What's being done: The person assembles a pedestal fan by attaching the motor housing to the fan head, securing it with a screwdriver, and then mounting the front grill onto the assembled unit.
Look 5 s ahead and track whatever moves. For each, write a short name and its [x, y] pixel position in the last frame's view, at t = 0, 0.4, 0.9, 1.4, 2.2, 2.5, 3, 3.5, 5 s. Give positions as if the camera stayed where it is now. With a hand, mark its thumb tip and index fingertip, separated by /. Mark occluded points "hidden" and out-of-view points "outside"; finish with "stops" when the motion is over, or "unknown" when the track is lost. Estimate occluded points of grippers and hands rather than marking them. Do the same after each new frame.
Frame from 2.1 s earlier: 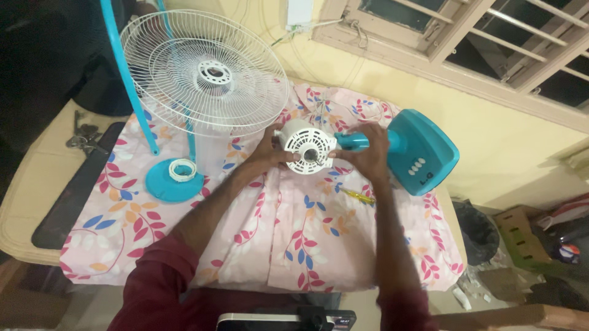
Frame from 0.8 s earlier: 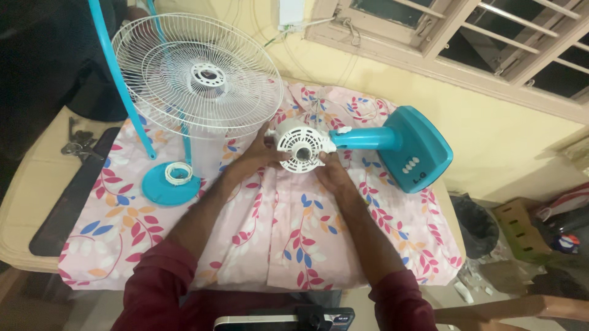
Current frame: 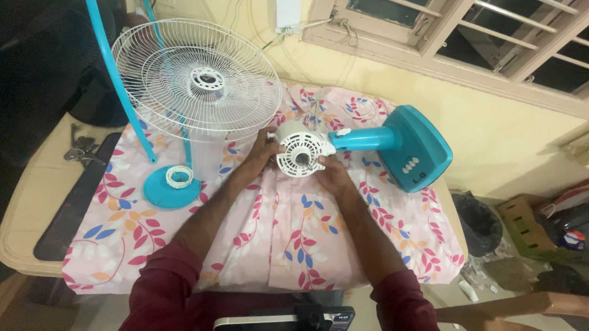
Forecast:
yellow-handled screwdriver: hidden hidden hidden hidden hidden [335, 161] [352, 151] [340, 163] [343, 129]
right hand: [319, 160]/[312, 142] [323, 150]/[313, 138] [318, 174]/[312, 156] [316, 170]/[314, 157] [343, 185]/[342, 179] [334, 159]/[336, 150] [344, 154]/[355, 144] [332, 163]/[339, 159] [331, 136]/[338, 124]

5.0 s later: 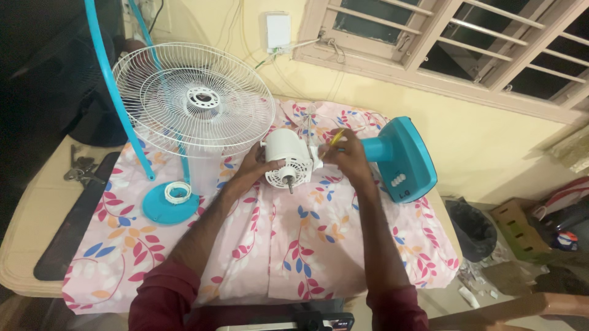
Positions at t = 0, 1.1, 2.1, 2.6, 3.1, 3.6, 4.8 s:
yellow-handled screwdriver: [334, 142] [331, 180] [320, 177] [318, 146] [333, 182] [330, 192] [326, 157]
right hand: [323, 149]/[329, 136] [323, 176]/[323, 175] [320, 178]/[316, 166] [312, 154]/[316, 139] [325, 182]/[324, 181] [322, 187]/[318, 184] [322, 161]/[330, 149]

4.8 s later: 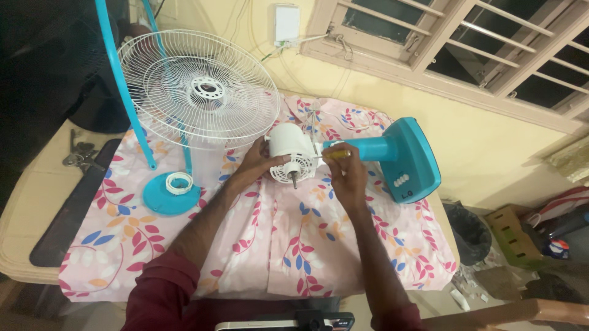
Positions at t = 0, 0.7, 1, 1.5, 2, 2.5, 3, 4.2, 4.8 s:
yellow-handled screwdriver: [332, 154] [321, 140] [327, 140] [329, 138] [351, 152] [321, 164] [318, 164] [319, 166] [300, 188]
left hand: [286, 159]/[273, 130] [288, 162]/[274, 133] [287, 162]/[273, 133] [290, 165]/[274, 133] [287, 163]/[275, 132] [282, 153]/[270, 134] [283, 153]/[277, 139] [280, 176]/[277, 144] [284, 183]/[275, 144]
right hand: [327, 158]/[336, 146] [318, 152]/[321, 143] [319, 150]/[323, 140] [322, 148]/[324, 140] [345, 158]/[345, 152] [311, 175]/[316, 168] [311, 171]/[315, 175] [308, 174]/[313, 176] [292, 193]/[299, 194]

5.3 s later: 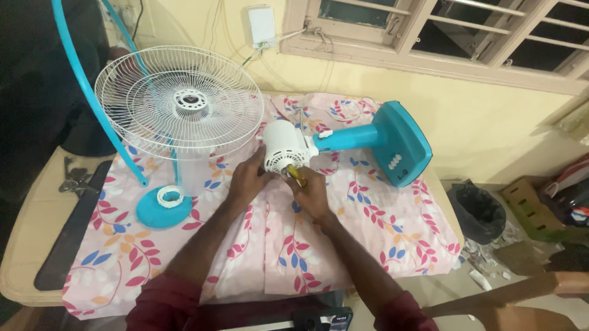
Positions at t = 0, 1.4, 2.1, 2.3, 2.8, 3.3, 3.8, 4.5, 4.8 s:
yellow-handled screwdriver: [294, 174] [315, 160] [319, 160] [325, 159] [342, 154] [336, 160] [332, 139] stops
left hand: [277, 176]/[264, 142] [265, 164]/[262, 145] [269, 167]/[257, 132] [269, 169]/[261, 135] [273, 171]/[264, 139] [268, 169]/[260, 140] [270, 173]/[264, 145] stops
right hand: [286, 178]/[291, 174] [303, 166]/[307, 160] [303, 169]/[308, 156] [310, 160]/[316, 155] [328, 146]/[334, 138] [322, 150]/[327, 154] [320, 135]/[328, 134] [321, 140]/[324, 125] [312, 132]/[329, 129]

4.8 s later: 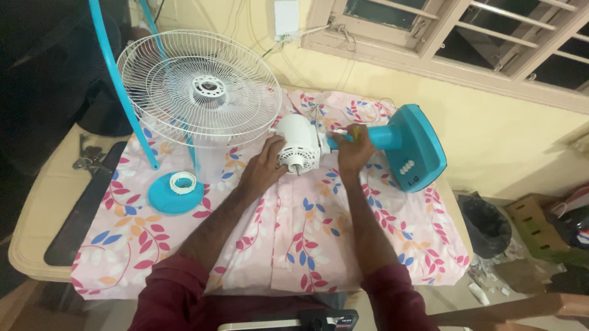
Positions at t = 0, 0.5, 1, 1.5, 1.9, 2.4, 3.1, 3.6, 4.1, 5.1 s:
yellow-handled screwdriver: [348, 138] [345, 136] [337, 134] [340, 136] [348, 133] [348, 137] [341, 135] [346, 142] [382, 152] [377, 153]
right hand: [331, 131]/[349, 129] [331, 128]/[349, 136] [331, 132]/[345, 129] [334, 134]/[343, 127] [348, 138]/[341, 125] [335, 135]/[340, 118] [333, 128]/[347, 125] [338, 137]/[355, 126] [367, 139]/[368, 141] [361, 137]/[363, 142]

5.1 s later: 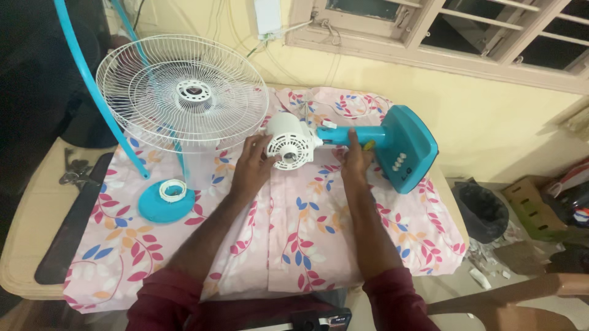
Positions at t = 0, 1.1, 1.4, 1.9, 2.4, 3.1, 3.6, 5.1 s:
yellow-handled screwdriver: [368, 146] [343, 142] [329, 141] [344, 134] [349, 133] [342, 136] [336, 139] [332, 131]
right hand: [351, 131]/[353, 136] [333, 132]/[343, 128] [325, 131]/[332, 136] [330, 134]/[328, 119] [333, 131]/[333, 127] [328, 132]/[334, 118] [329, 134]/[340, 113] [320, 124]/[333, 132]

